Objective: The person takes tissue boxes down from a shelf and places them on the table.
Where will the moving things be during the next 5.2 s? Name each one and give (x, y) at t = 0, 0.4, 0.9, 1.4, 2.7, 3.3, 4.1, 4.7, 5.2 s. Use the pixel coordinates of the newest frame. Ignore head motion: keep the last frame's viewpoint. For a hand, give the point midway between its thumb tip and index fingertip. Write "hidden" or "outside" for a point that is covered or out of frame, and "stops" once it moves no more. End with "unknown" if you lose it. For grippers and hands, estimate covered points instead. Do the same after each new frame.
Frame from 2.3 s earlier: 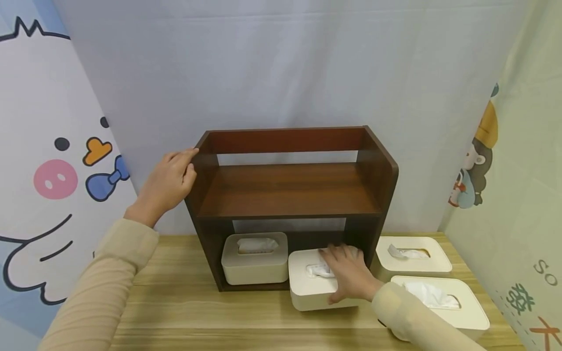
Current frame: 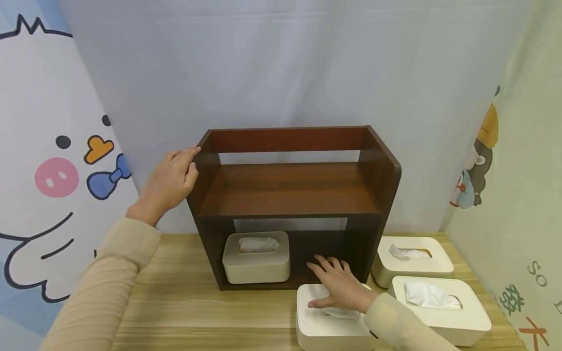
cream tissue box: (256, 256) (256, 256) (256, 256) (257, 257) (257, 258) (256, 260) (249, 285) (239, 314) (235, 323)
right hand: (303, 277) (288, 264) (271, 248) (266, 245) (259, 250) (258, 252) (252, 276) (243, 303) (239, 314)

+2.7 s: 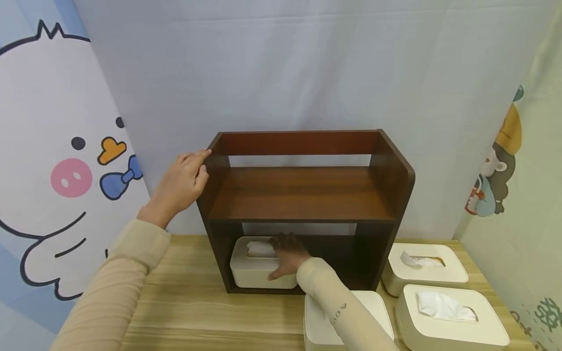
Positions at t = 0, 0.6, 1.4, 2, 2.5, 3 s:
cream tissue box: (264, 261) (263, 263) (256, 289) (246, 318) (241, 328) (241, 329)
right hand: (267, 253) (265, 255) (259, 280) (250, 307) (246, 317) (245, 319)

